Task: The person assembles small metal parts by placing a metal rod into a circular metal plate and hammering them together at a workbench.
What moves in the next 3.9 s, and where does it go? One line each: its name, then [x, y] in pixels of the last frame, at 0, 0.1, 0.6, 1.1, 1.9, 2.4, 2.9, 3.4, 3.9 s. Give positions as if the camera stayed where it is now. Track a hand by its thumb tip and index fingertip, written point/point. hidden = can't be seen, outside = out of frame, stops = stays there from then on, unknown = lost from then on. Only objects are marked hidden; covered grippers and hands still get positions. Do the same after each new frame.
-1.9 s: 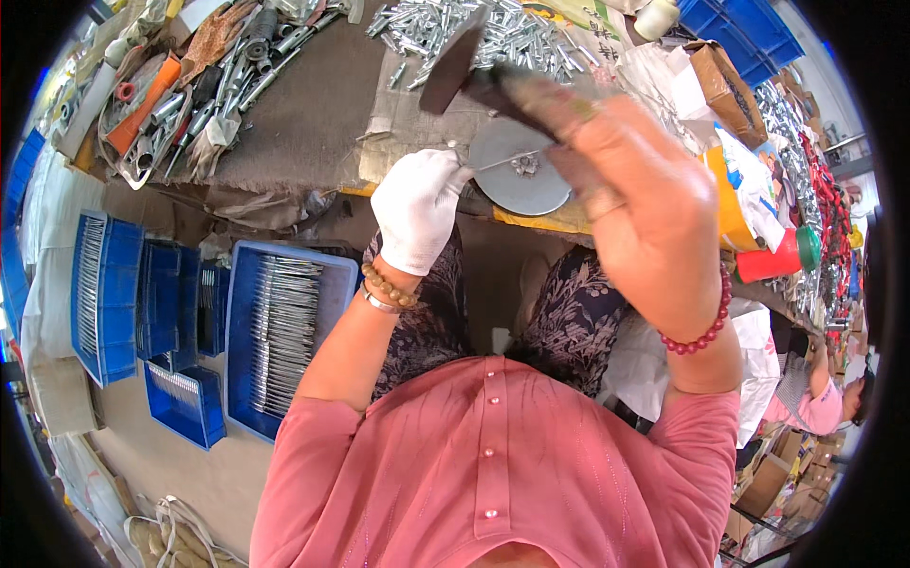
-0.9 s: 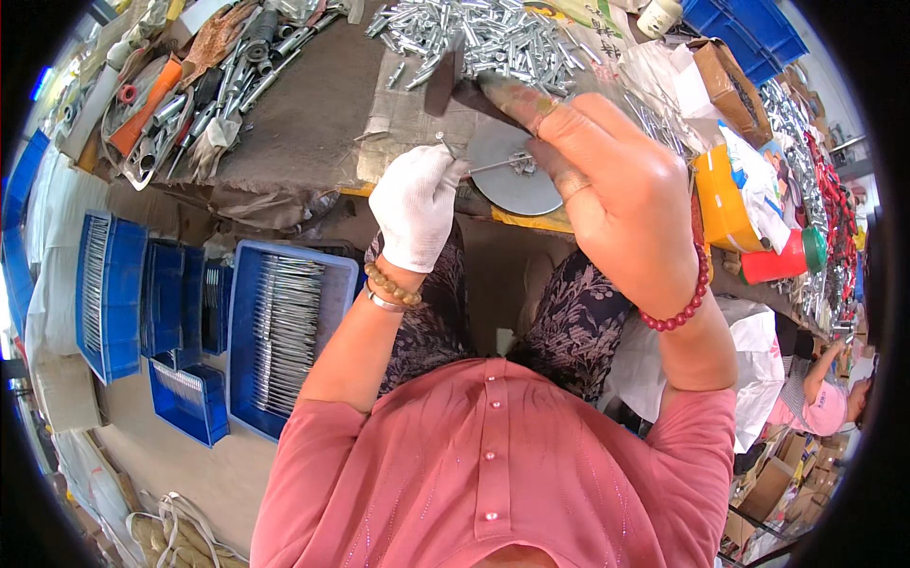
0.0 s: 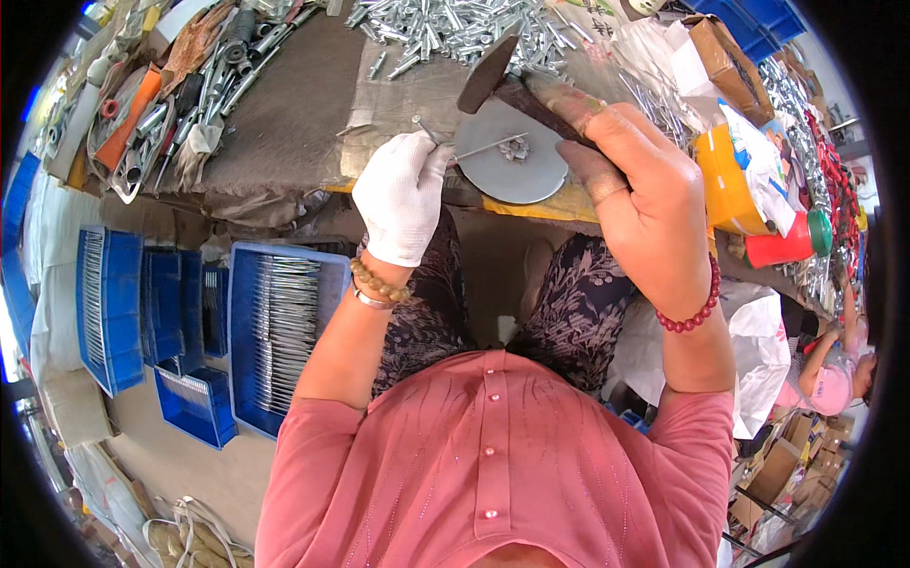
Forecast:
hammer with dark handle: [537, 109] [539, 119] [525, 142] [530, 146] [532, 149] [532, 147] [556, 129] [509, 81] [553, 168]
thin metal rod with cylindrical hinged end: [475, 151] [475, 150] [480, 165] [479, 171] [479, 174] [478, 172] [484, 169] [485, 181] [484, 178]
long steel nail: [429, 136] [431, 136] [428, 135] [429, 138] [430, 144] [428, 139] [439, 142] [451, 147] [432, 136]
left hand: [442, 149]/[433, 148] [443, 148]/[434, 145] [445, 151]/[433, 154] [445, 158]/[434, 159] [449, 162]/[435, 163] [449, 162]/[434, 165] [453, 160]/[440, 162] [457, 164]/[445, 163] [453, 157]/[436, 162]
right hand: [584, 156]/[564, 113] [580, 161]/[560, 118] [535, 168]/[533, 120] [528, 176]/[527, 135] [528, 177]/[530, 141] [525, 173]/[526, 141] [557, 163]/[553, 131] [568, 133]/[530, 89] [545, 194]/[559, 181]

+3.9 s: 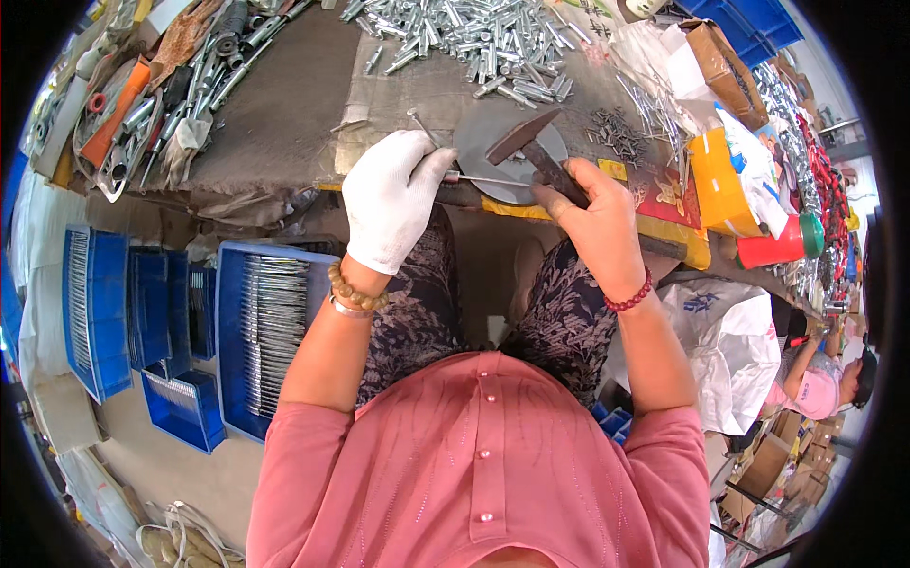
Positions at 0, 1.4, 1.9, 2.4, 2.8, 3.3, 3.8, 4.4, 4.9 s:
hammer with dark handle: [550, 169] [528, 158] [529, 153] [545, 128] [491, 70] [567, 106] [562, 131] stops
thin metal rod with cylindrical hinged end: [481, 179] [476, 173] [477, 169] [480, 168] [482, 169] [480, 179] [478, 183] [471, 177] [471, 163]
long steel nail: [428, 135] [420, 143] [419, 142] [429, 143] [440, 144] [427, 136] [419, 148] [388, 140] [421, 142]
left hand: [449, 156]/[431, 162] [443, 165]/[434, 166] [442, 164]/[434, 162] [444, 163]/[431, 162] [457, 165]/[440, 162] [451, 159]/[436, 163] [441, 167]/[432, 169] [420, 158]/[418, 153] [435, 156]/[434, 150]
right hand: [541, 195]/[556, 182] [531, 180]/[542, 161] [532, 171]/[539, 153] [551, 156]/[542, 126] [556, 122]/[508, 77] [579, 141]/[565, 96] [555, 170]/[559, 152] [531, 187]/[527, 176] [533, 161]/[522, 153]

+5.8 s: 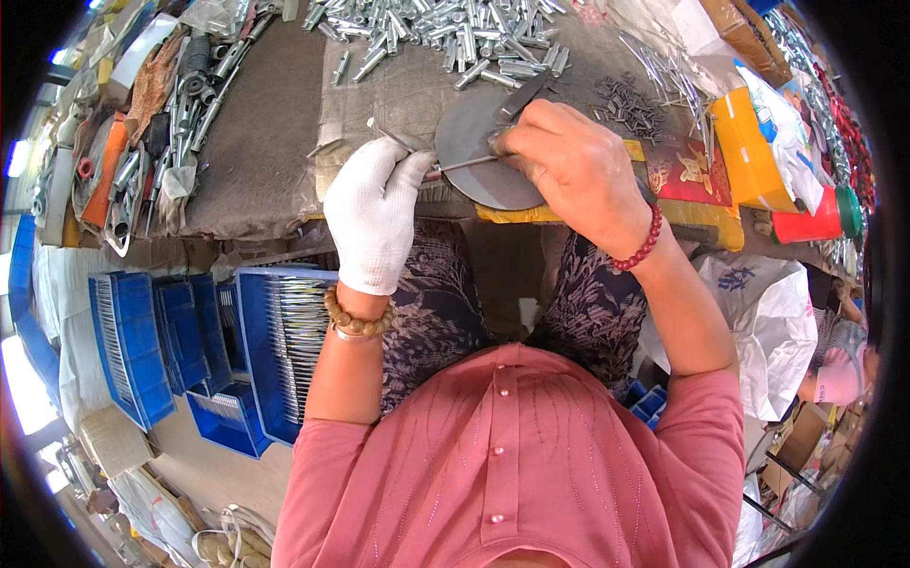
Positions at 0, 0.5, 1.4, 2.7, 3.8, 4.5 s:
hammer with dark handle: [560, 105] [560, 105] [512, 89] [531, 95] [435, 114] [527, 103]
thin metal rod with cylindrical hinged end: [459, 166] [465, 163] [474, 164] [472, 173] [461, 182] [469, 192]
long steel nail: [400, 142] [403, 141] [427, 136] [414, 141] hidden [408, 150]
left hand: [416, 158]/[414, 156] [426, 159]/[417, 154] [440, 159]/[424, 163] [432, 161]/[417, 163] [447, 167]/[429, 171] [433, 163]/[417, 173]
right hand: [526, 154]/[514, 150] [553, 157]/[546, 137] [591, 144]/[532, 92] [589, 149]/[566, 90] [575, 130]/[473, 88] [540, 157]/[533, 135]

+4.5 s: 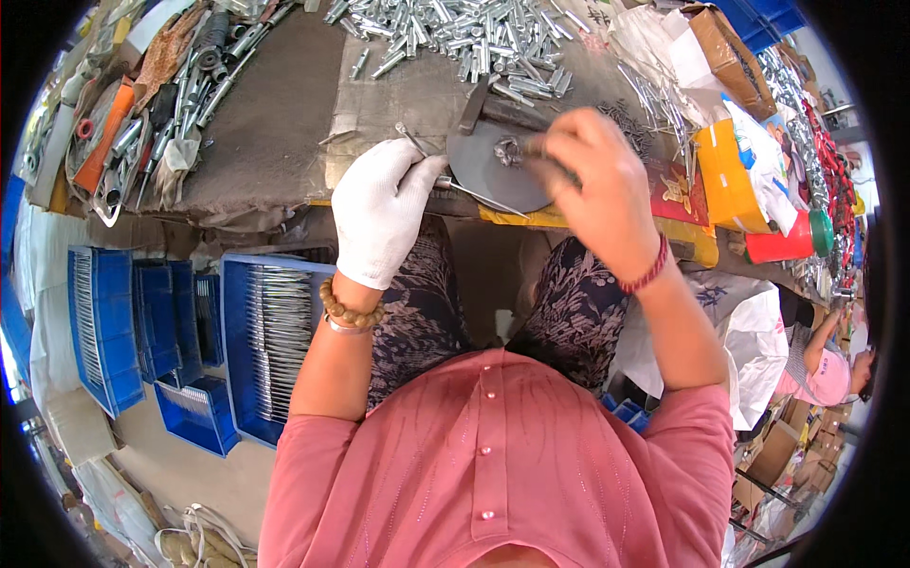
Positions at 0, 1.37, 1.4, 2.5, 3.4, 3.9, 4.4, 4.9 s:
hammer with dark handle: [529, 119] [529, 119] [529, 119] [529, 119] [529, 119] [536, 112] [491, 70] [538, 79]
thin metal rod with cylindrical hinged end: [472, 193] [469, 175] [468, 175] [464, 169] [463, 170] [479, 165] [478, 168] [469, 196]
long steel nail: [419, 148] [402, 146] [400, 147] [409, 144] [413, 136] [428, 131] [438, 130] [427, 128]
left hand: [442, 162]/[425, 170] [424, 164]/[422, 160] [422, 165]/[420, 160] [430, 158]/[427, 154] [430, 156]/[426, 150] [445, 150]/[425, 153] [450, 152]/[433, 151] [447, 144]/[420, 153]
right hand: [542, 167]/[538, 147] [521, 181]/[526, 167] [521, 181]/[526, 168] [531, 171]/[517, 161] [537, 168]/[523, 150] [564, 133]/[554, 104] [563, 134]/[526, 81] [576, 131]/[550, 72]

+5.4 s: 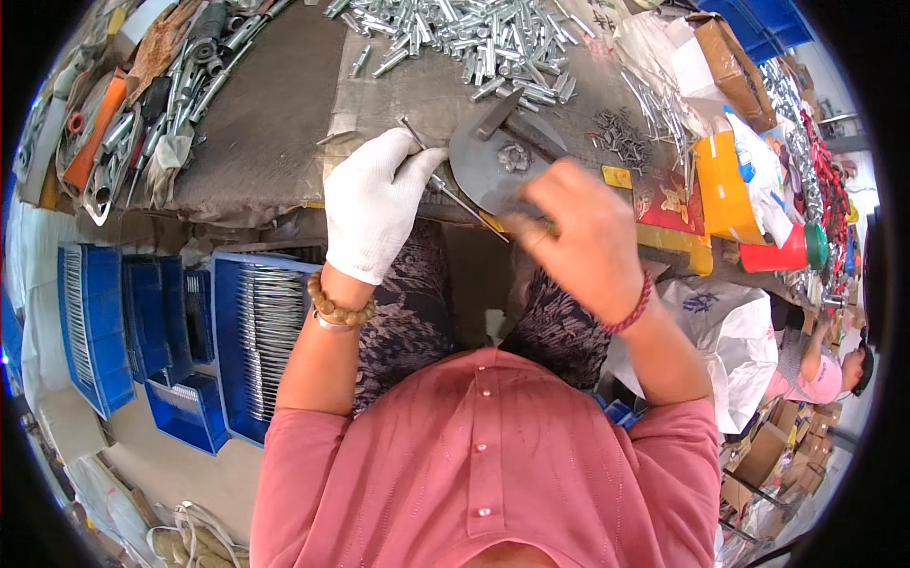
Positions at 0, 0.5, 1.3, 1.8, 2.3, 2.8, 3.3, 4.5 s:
hammer with dark handle: [542, 143] [542, 143] [542, 143] [542, 143] [542, 143] [542, 143] [542, 143] [535, 64]
thin metal rod with cylindrical hinged end: [465, 206] [455, 212] [466, 164] [468, 164] [466, 163] [465, 165] [468, 163] [476, 168]
long steel nail: [418, 139] [397, 145] [415, 131] [419, 131] [414, 128] [415, 131] [417, 130] [439, 138]
right hand: [526, 212]/[537, 195] [504, 247]/[501, 232] [535, 167]/[520, 159] [537, 170]/[517, 160] [533, 171]/[518, 162] [531, 172]/[516, 164] [545, 168]/[531, 148] [601, 145]/[549, 83]

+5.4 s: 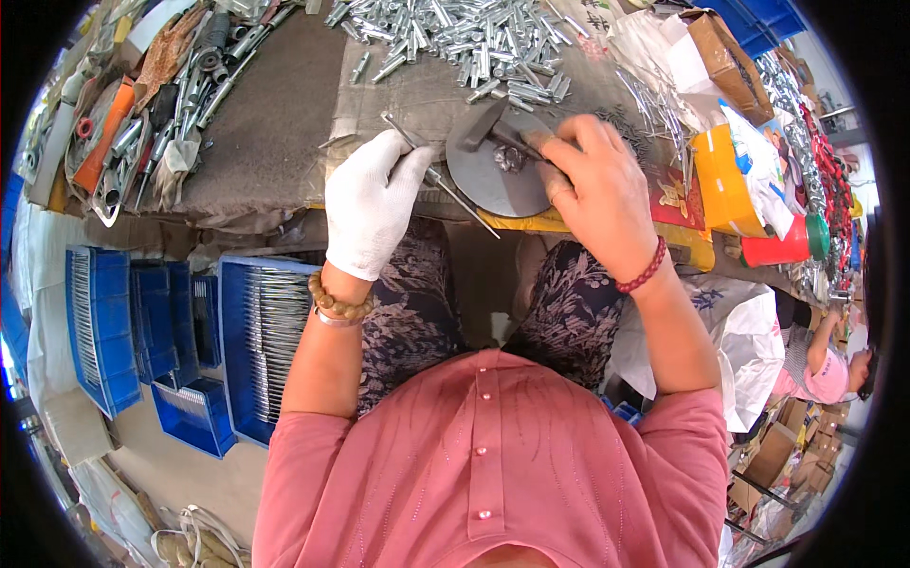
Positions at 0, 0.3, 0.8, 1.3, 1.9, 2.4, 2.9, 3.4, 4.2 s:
hammer with dark handle: [526, 145] [545, 147] stops
thin metal rod with cylindrical hinged end: [459, 200] [449, 193] [449, 225] [441, 269] [438, 282] [442, 315] [405, 293] [264, 352] hidden
long steel nail: [405, 136] [370, 132] [393, 139] stops
left hand: [421, 154]/[418, 152] [389, 152]/[382, 149] [397, 207]/[394, 194] [417, 260]/[396, 214] [435, 281]/[404, 222] [387, 310]/[405, 252] [398, 305]/[379, 261] [272, 347]/[265, 342] [231, 346]/[237, 343]
right hand: [552, 165]/[543, 139] [492, 235]/[502, 224] [459, 279]/[458, 254] [457, 329]/[452, 299] [459, 342]/[452, 313] [484, 338]/[476, 321] [429, 339]/[422, 324] [462, 313]/[448, 297] [475, 303]/[461, 293]

